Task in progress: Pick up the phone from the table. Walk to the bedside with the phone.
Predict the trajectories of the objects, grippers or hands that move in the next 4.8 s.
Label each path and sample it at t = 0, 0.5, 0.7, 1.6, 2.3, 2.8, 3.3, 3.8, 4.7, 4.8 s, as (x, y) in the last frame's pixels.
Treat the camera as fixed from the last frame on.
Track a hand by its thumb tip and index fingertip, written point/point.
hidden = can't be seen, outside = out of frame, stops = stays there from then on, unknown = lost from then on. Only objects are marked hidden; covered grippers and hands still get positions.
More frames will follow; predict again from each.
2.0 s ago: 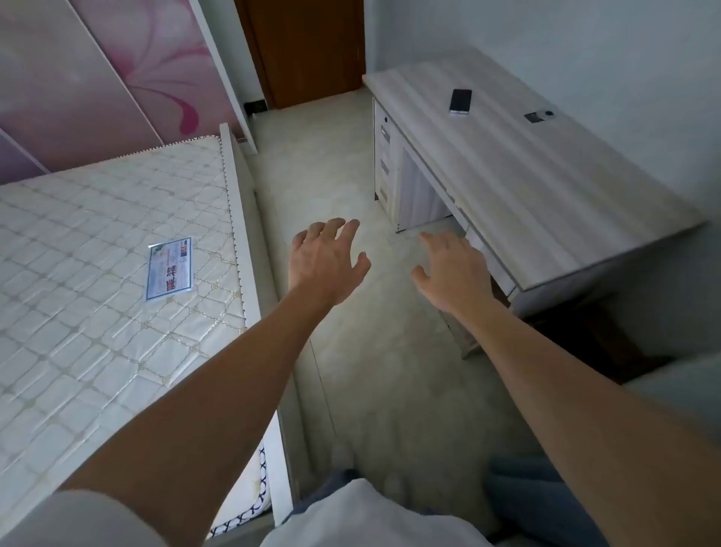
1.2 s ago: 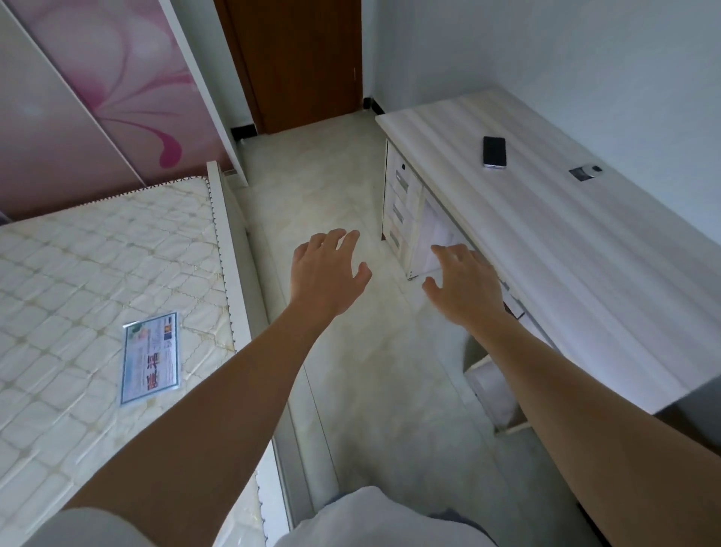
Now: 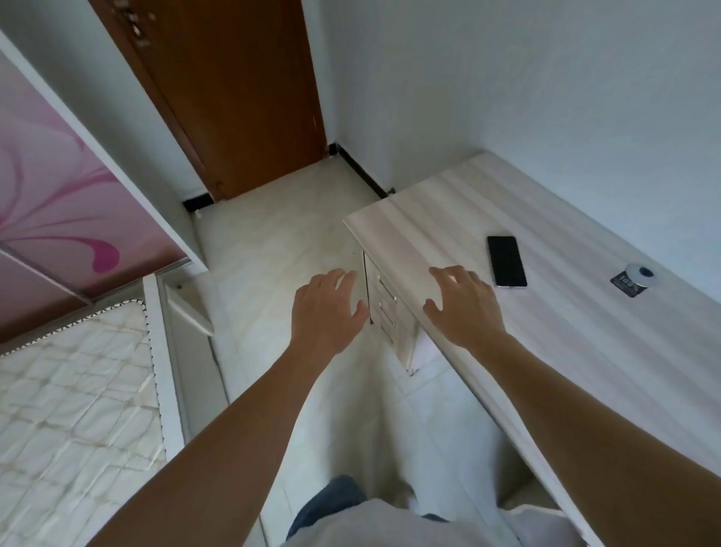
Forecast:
black smartphone: (507, 261) (507, 261) (507, 261) (507, 261) (526, 265) (528, 270) (534, 262) (544, 223) (492, 207) (481, 201)
left hand: (358, 302)/(348, 278) (402, 220)/(399, 203) (423, 198)/(422, 184) (501, 247)/(496, 231) (536, 274)/(518, 243) (544, 279)/(516, 254) (544, 262)/(530, 248) (553, 213)/(543, 208) (499, 198)/(495, 190) (488, 192)/(482, 185)
right hand: (428, 302)/(435, 272) (452, 228)/(463, 209) (467, 212)/(482, 198) (537, 292)/(555, 286) (533, 303)/(555, 292) (534, 305)/(554, 295) (537, 301)/(554, 289) (580, 239)/(568, 241) (494, 218)/(479, 229) (483, 212)/(470, 222)

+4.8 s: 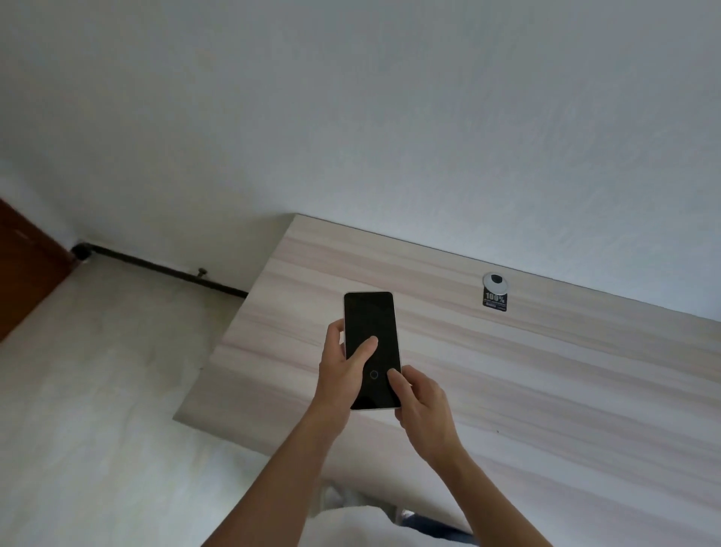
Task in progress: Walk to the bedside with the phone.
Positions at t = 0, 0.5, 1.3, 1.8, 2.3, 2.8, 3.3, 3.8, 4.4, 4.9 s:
black smartphone: (373, 350) (283, 427) outside outside outside outside outside hidden hidden hidden
left hand: (375, 338)/(359, 325) (281, 409)/(258, 404) outside outside outside outside outside unknown
right hand: (390, 373)/(383, 396) (317, 424)/(320, 456) outside outside outside outside outside unknown

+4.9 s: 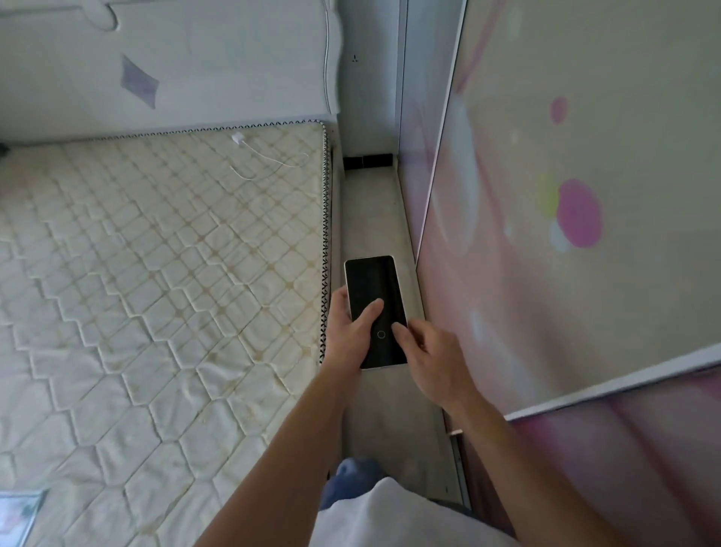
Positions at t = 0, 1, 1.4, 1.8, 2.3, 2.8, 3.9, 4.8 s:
black smartphone: (376, 311) (337, 126) (332, 99) (336, 53) (342, 33) (319, 11) (258, 28) (251, 120)
left hand: (379, 304)/(367, 294) (340, 124)/(334, 122) (334, 97)/(329, 97) (338, 54)/(332, 55) (344, 37)/(339, 38) (320, 13)/(315, 14) (257, 34)/(250, 37) (252, 126)/(246, 127)
right hand: (395, 327)/(401, 353) (350, 133)/(350, 154) (343, 106)/(339, 119) (345, 59)/(343, 73) (349, 40)/(348, 48) (324, 12)/(325, 27) (265, 36)/(275, 30) (266, 110)/(266, 122)

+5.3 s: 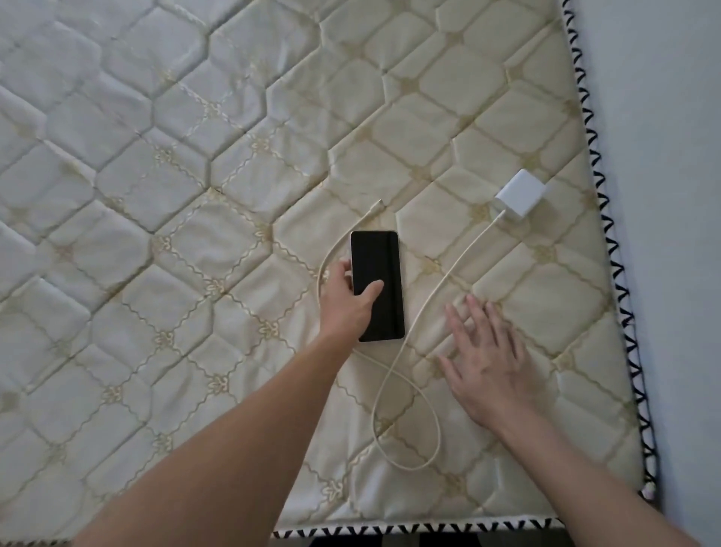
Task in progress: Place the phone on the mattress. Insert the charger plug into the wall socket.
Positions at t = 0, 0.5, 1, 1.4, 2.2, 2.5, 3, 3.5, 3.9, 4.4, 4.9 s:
white charger plug: (520, 193) (520, 193) (520, 193) (514, 186) (603, 267) outside hidden outside outside outside outside
white charging cable: (391, 372) (391, 372) (391, 372) (391, 372) (417, 396) (474, 515) outside outside outside outside outside
left hand: (379, 282)/(362, 269) (381, 284)/(351, 268) (303, 275)/(291, 228) (312, 279)/(291, 226) (321, 240)/(308, 203) (711, 314)/(715, 182) unknown
right hand: (443, 354)/(453, 306) (439, 355)/(453, 310) (490, 250)/(506, 230) (483, 192)/(543, 193) (570, 269)/(573, 286) outside unknown

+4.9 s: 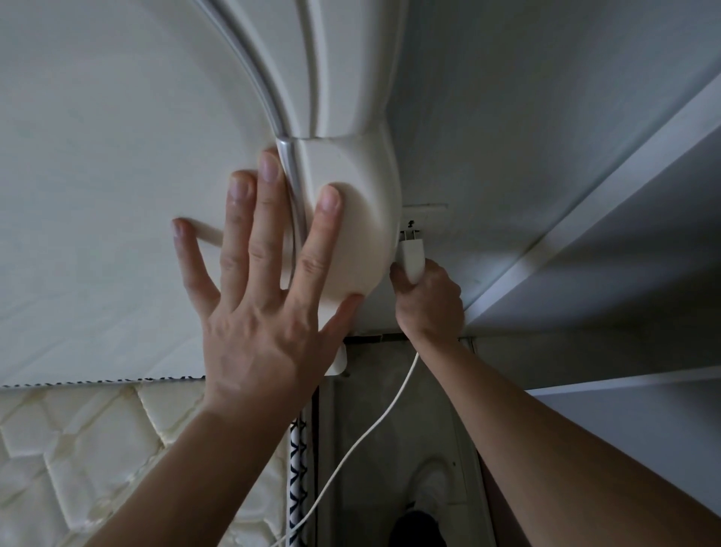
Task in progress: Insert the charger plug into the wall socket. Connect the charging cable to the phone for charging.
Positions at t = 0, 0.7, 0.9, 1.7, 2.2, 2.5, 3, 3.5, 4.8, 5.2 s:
white charger plug: (412, 258) (414, 258) (413, 256) (413, 248) (412, 249) (412, 246) (434, 194) hidden hidden hidden
white charging cable: (347, 455) (346, 446) (348, 447) (340, 439) (344, 438) (346, 431) (356, 409) stops
left hand: (358, 281)/(308, 184) (355, 282)/(305, 185) (352, 283)/(307, 187) (345, 281)/(304, 186) (341, 285)/(311, 191) (336, 314)/(318, 193) (325, 465)/(287, 190) unknown
right hand: (395, 260)/(408, 277) (406, 256)/(399, 253) (407, 257)/(398, 257) (392, 249)/(395, 259) (397, 255)/(399, 278) (384, 263)/(400, 272) (469, 307)/(475, 221) unknown

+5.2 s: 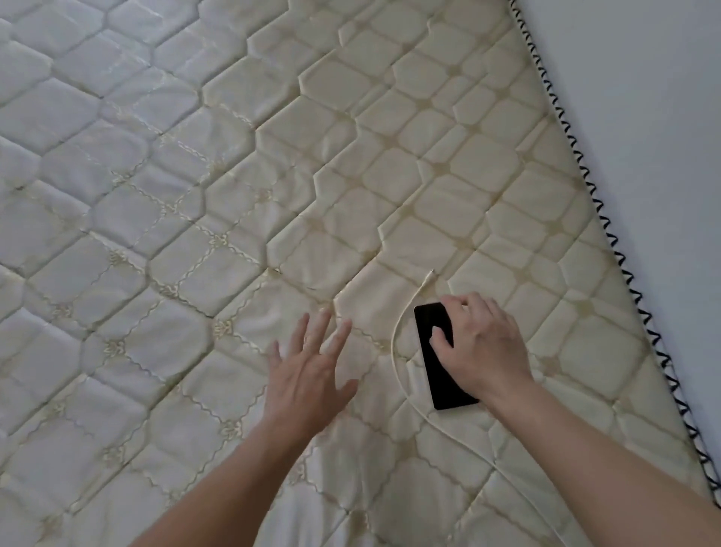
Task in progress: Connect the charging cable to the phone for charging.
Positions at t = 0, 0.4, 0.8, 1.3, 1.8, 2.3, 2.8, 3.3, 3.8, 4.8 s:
black smartphone: (444, 363) (444, 363) (444, 363) (444, 363) (444, 363) (458, 301) (464, 289) (464, 289) (463, 289) (464, 280)
white charging cable: (451, 436) (441, 432) (434, 435) (431, 468) (413, 516) (404, 470) (395, 472) stops
left hand: (361, 380)/(347, 316) (363, 386)/(344, 318) (364, 386)/(345, 318) (380, 375)/(366, 319) (464, 409)/(473, 342) (472, 336)/(471, 271) (480, 315)/(475, 252) (480, 314)/(476, 252) (476, 316)/(476, 254) (469, 301)/(452, 227)
right hand: (437, 332)/(446, 313) (413, 287)/(430, 292) (412, 278)/(418, 286) (463, 411)/(465, 415) (481, 434)/(478, 441) (476, 383)/(480, 401) (471, 359)/(472, 374) (466, 353)/(467, 369) (463, 352)/(468, 365) (454, 337)/(462, 348)

